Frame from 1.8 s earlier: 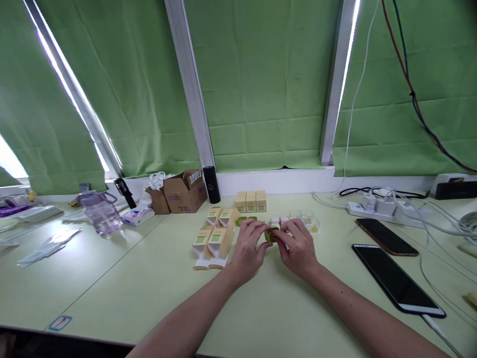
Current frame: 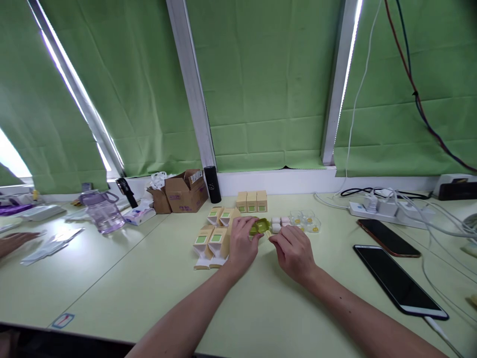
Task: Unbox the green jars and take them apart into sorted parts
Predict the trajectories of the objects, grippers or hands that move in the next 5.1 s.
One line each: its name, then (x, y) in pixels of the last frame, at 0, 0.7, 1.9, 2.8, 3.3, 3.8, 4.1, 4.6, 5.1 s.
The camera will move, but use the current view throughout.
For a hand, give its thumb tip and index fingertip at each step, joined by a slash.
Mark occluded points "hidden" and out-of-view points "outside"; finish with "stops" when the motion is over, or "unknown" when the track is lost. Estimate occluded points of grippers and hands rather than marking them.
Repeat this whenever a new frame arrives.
green jar lid: (259, 227) (245, 215) (254, 216) (242, 228) stops
left hand: (259, 232)/(260, 220) (247, 219)/(243, 212) (250, 218)/(252, 223) (237, 227)/(240, 233) (240, 232)/(240, 239) (243, 230)/(242, 237) (241, 231)/(242, 237) (240, 231)/(243, 236) (242, 216)/(246, 218)
right hand: (275, 237)/(273, 244) (266, 225)/(263, 229) (269, 247)/(266, 249) (265, 251)/(259, 246) (263, 252)/(253, 244) (263, 251)/(252, 244) (263, 251)/(251, 244) (263, 252)/(250, 243) (264, 253)/(260, 256)

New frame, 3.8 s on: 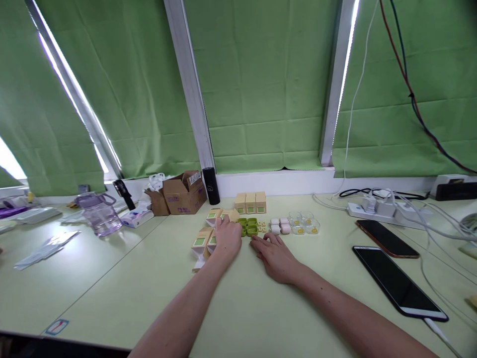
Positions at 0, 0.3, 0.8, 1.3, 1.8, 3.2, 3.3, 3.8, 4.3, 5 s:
small tan carton with green label: (261, 205) (261, 205) (261, 205) (261, 205) (261, 205) (267, 230) (269, 246) stops
left hand: (242, 232)/(242, 239) (240, 233)/(241, 240) (239, 233)/(242, 238) (241, 218)/(245, 220) (254, 203)/(256, 197) (262, 235)/(266, 224) (264, 246)/(268, 235) (252, 253)/(262, 230) (255, 252)/(262, 231) (256, 250)/(260, 232)
right hand: (262, 254)/(251, 247) (262, 253)/(250, 247) (263, 254)/(249, 246) (264, 256)/(260, 259) (263, 256)/(261, 259) (283, 242)/(286, 246) (285, 243)/(287, 247) (288, 246)/(288, 249) (282, 250)/(281, 243) (285, 239)/(283, 237)

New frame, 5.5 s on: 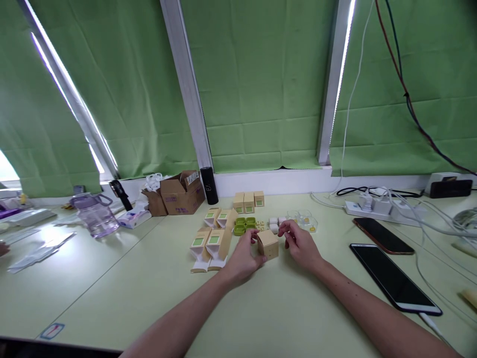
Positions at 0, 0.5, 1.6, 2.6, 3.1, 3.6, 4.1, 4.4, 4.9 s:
left hand: (266, 259)/(260, 236) (268, 252)/(261, 235) (263, 247)/(266, 236) (262, 252)/(267, 237) (263, 251)/(266, 226) (260, 250)/(261, 225) (264, 252)/(266, 227) (264, 253)/(270, 230) (259, 248)/(264, 225)
right hand: (286, 234)/(281, 231) (282, 236)/(280, 229) (275, 245)/(274, 233) (291, 227)/(285, 219) (285, 236)/(275, 231) (279, 247)/(271, 238) (276, 241)/(273, 238) (274, 241)/(274, 244) (277, 230)/(279, 235)

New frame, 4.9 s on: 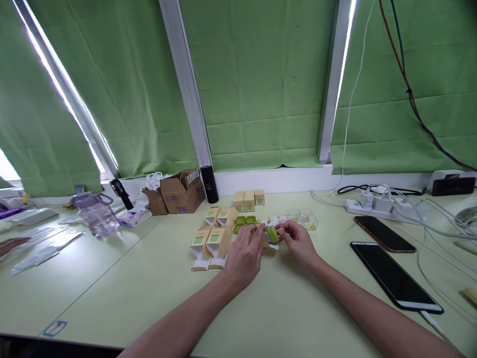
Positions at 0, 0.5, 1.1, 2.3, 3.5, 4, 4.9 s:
small tan carton with green label: (263, 238) (261, 237) (251, 223) (248, 223) (257, 227) (269, 225) (269, 222)
small clear jar with green lid: (273, 236) (276, 256) (282, 245) (277, 246) (277, 249) stops
left hand: (260, 246)/(264, 224) (258, 245)/(267, 226) (247, 237)/(252, 214) (246, 223)/(240, 213) (250, 225)/(250, 219) (254, 228)/(255, 220) (264, 238)/(261, 221)
right hand: (277, 228)/(280, 233) (272, 242)/(280, 244) (282, 238)/(283, 242) (277, 233)/(274, 235) (273, 235)/(271, 226) (274, 228)/(272, 227) (273, 226)/(272, 227)

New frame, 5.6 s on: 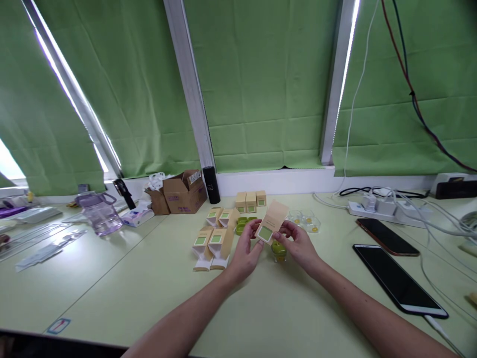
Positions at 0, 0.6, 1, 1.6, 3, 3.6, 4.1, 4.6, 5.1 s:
small tan carton with green label: (271, 223) (272, 224) (272, 225) (270, 227) (274, 232) (268, 231) (268, 229) (255, 213) (283, 205)
left hand: (267, 238)/(263, 222) (266, 244)/(263, 223) (265, 239)/(261, 227) (262, 238)/(261, 228) (268, 235)/(265, 231) (249, 235)/(253, 239) (251, 233)/(252, 237) (253, 223)/(246, 227) (257, 226)/(255, 226)
right hand: (272, 233)/(272, 227) (276, 228)/(273, 227) (278, 227)/(274, 226) (276, 230)/(274, 227) (278, 228)/(280, 219) (285, 228)/(285, 224) (284, 231)/(283, 224) (271, 230)/(271, 225) unknown

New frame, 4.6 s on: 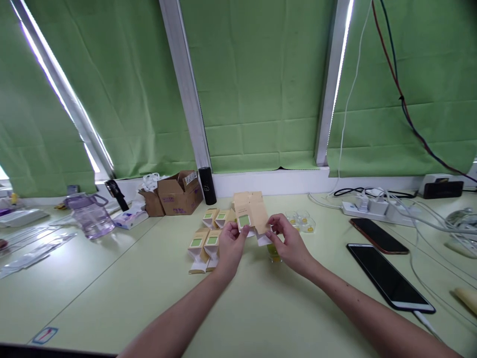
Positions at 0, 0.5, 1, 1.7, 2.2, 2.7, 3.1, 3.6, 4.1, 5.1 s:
small tan carton with green label: (251, 215) (280, 206) (294, 201) stops
small clear jar with green lid: (274, 253) (274, 253) (274, 253) (274, 253) (275, 250) (275, 249) (276, 247) (271, 234) stops
left hand: (250, 225)/(243, 229) (254, 227)/(251, 228) (258, 230)/(257, 233) (261, 240)/(261, 236) (274, 261)/(272, 241) (277, 261)/(278, 245) (275, 254)/(275, 241) (266, 234)/(266, 229) (265, 236)/(268, 231) (264, 235)/(262, 230)

